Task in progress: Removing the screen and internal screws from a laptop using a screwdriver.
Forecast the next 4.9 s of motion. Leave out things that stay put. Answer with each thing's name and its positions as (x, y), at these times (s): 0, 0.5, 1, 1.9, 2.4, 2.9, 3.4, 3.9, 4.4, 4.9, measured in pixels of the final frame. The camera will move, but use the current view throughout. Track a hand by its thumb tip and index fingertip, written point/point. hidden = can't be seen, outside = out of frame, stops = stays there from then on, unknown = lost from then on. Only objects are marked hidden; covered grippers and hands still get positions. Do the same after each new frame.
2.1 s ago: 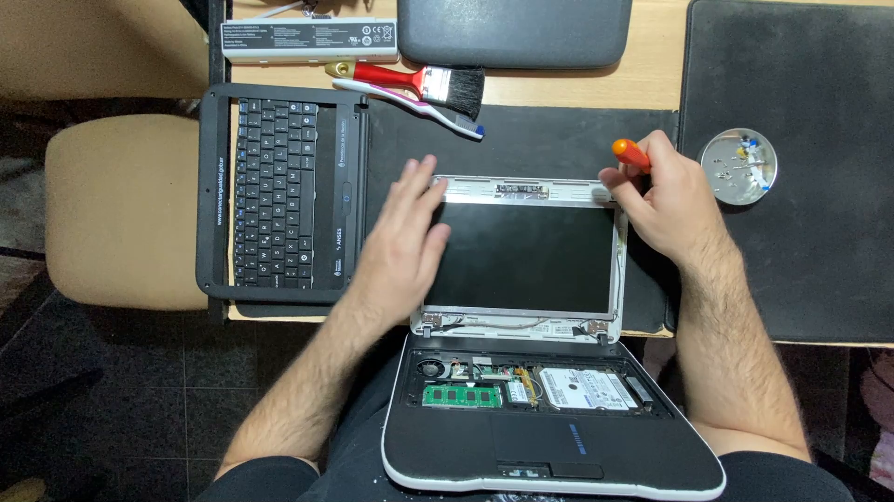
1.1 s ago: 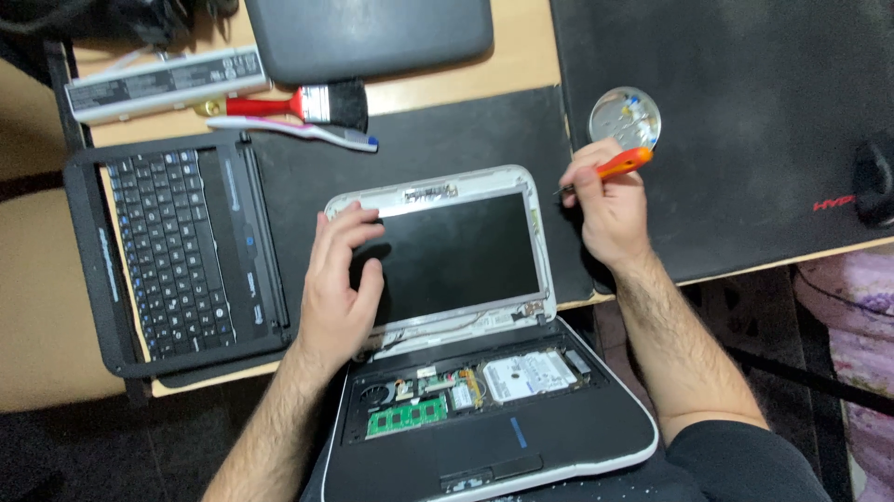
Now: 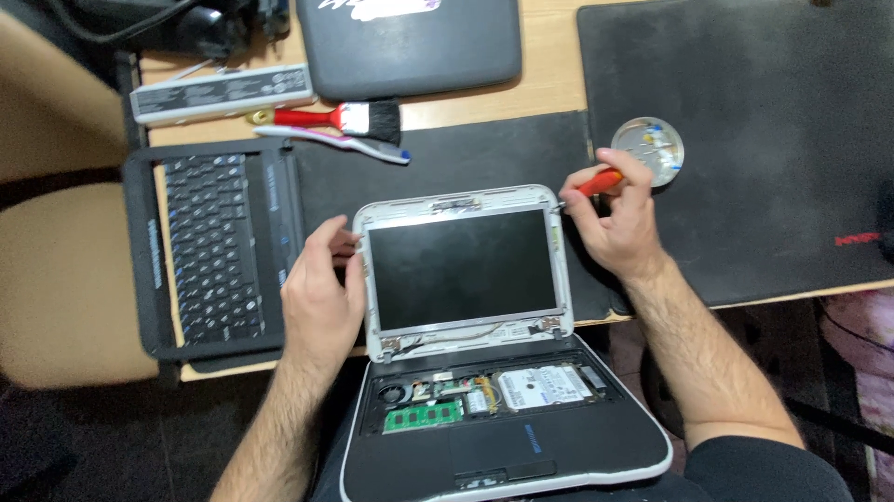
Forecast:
left hand: (349, 256)/(341, 219) (354, 253)/(347, 213) (348, 253)/(356, 227) (362, 277)/(354, 257) (363, 274)/(357, 258) (357, 265)/(356, 261) (353, 255)/(351, 247) (353, 250)/(351, 243) (347, 251)/(342, 244) (339, 272)/(347, 265)
right hand: (568, 189)/(601, 151) (590, 188)/(601, 163) (594, 190)/(603, 168) (593, 188)/(604, 168) (593, 187)/(605, 168) (592, 188)/(603, 167) (592, 188)/(604, 167) (592, 189)/(601, 167) (590, 188)/(600, 176) (624, 167)/(638, 159)

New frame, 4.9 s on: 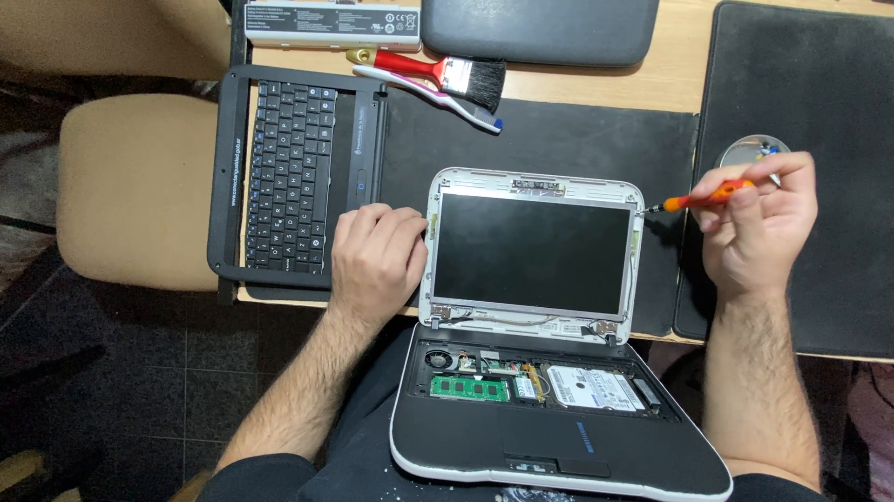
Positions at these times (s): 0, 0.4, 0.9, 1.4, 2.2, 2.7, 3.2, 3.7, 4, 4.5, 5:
orange and red screwdriver: (704, 197) (700, 200) (698, 208) (697, 210) (696, 208) (708, 186) (856, 181) (845, 181) (664, 178) (447, 140) (447, 146)
left hand: (413, 229)/(423, 224) (417, 229)/(427, 221) (420, 230)/(429, 221) (420, 228)/(429, 217) (419, 221)/(422, 214) (415, 222)/(425, 214) (418, 221)/(423, 214) (422, 220)/(425, 213) (417, 223)/(426, 210) stops
right hand: (742, 183)/(756, 178) (751, 188)/(738, 173) (728, 220)/(727, 189) (724, 220)/(721, 199) (699, 222)/(721, 197) (701, 182)/(726, 164) (840, 167)/(868, 155) (827, 165)/(840, 175) (634, 187)/(632, 180) (437, 160)/(425, 105) (438, 166)/(427, 114)

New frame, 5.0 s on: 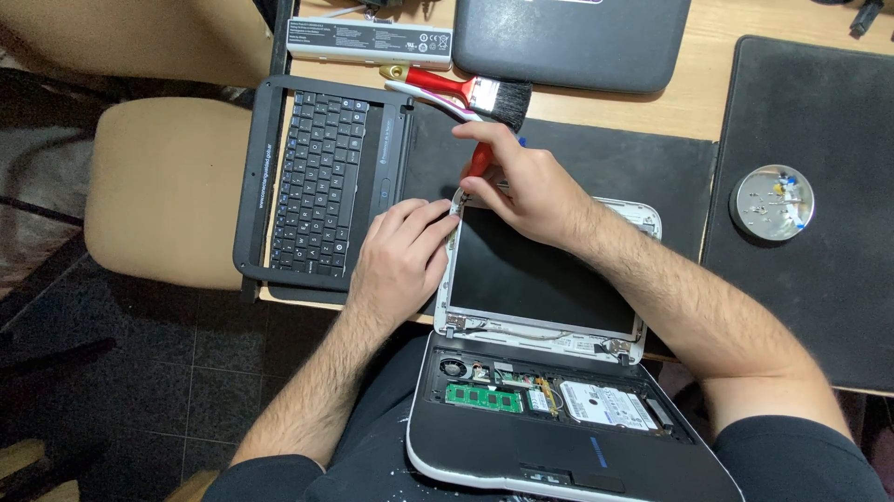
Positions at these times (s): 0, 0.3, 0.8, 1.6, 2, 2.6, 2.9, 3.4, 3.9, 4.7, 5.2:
orange and red screwdriver: (478, 162) (478, 165) (469, 182) (478, 184) (474, 180) (480, 173) (475, 170) (482, 172) (484, 155) (844, 225) (885, 242)
right hand: (467, 180)/(460, 130) (467, 182)/(460, 132) (472, 185)/(452, 140) (474, 182)/(461, 175) (477, 170)/(462, 169) (472, 177)/(467, 152) (489, 153)/(458, 134) (472, 177)/(465, 153) (504, 136)/(471, 117) (814, 203)/(820, 205) (851, 223)/(863, 224)

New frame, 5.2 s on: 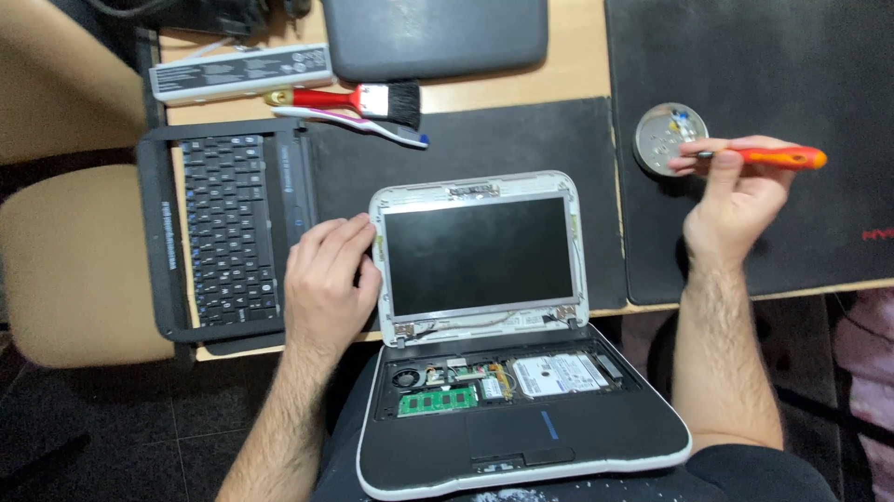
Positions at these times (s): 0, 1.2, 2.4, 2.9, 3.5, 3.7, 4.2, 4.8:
orange and red screwdriver: (764, 158) (624, 287) (631, 289) (632, 293) (625, 280) (619, 278) (627, 256) (628, 257)
right hand: (731, 147)/(743, 144) (590, 292)/(595, 287) (658, 289)/(625, 282) (637, 309)/(641, 280) (651, 278)/(613, 252) (632, 282)/(608, 269) (634, 258)/(623, 226) (629, 261)/(629, 236)

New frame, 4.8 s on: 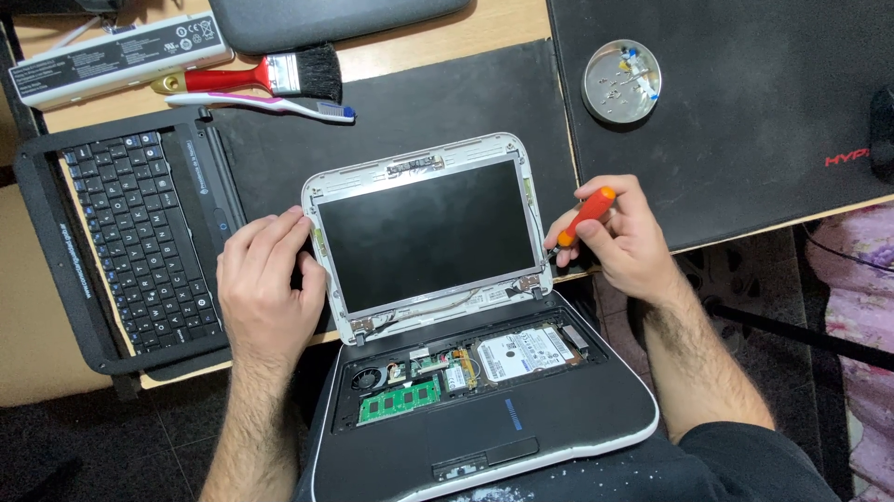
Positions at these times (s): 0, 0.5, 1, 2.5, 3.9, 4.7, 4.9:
orange and red screwdriver: (584, 218) (705, 134) (720, 105) hidden (291, 326) (299, 316) (288, 317)
laptop LCD screen panel: (427, 236) (428, 237) (425, 237) (410, 233) stops
right hand: (585, 221)/(584, 194) (672, 122)/(679, 118) (675, 86)/(698, 85) (307, 348)/(268, 352) (292, 322)/(271, 335) (301, 340)/(272, 314) (289, 316)/(271, 328)

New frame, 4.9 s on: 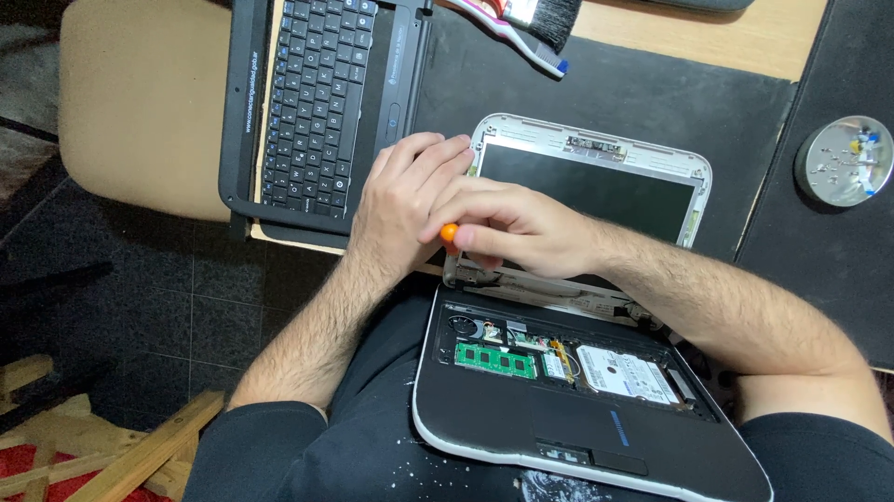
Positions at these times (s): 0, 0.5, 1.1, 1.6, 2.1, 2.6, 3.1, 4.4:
orange and red screwdriver: (450, 236) (452, 224) (509, 188) outside outside (804, 268) (879, 301) outside
partly disassembled laptop: (571, 310) (571, 310) (572, 312) (576, 311) (577, 310) (587, 314) (594, 316) (618, 292)
laptop LCD screen panel: (578, 212) (579, 212) (580, 217) (582, 221) (587, 219) (597, 221) (622, 219) (651, 185)
left hand: (465, 188)/(469, 154) (469, 199)/(469, 154) (451, 180)/(474, 153) (455, 175)/(477, 151) (473, 182)/(487, 142) (489, 214)/(491, 152) (467, 217)/(473, 146) (587, 117)/(568, 69)
right hand: (455, 235)/(427, 238) (451, 241)/(422, 205) (507, 186)/(493, 161) outside outside (800, 267)/(749, 263) (875, 307)/(816, 290) (886, 245)/(828, 221)

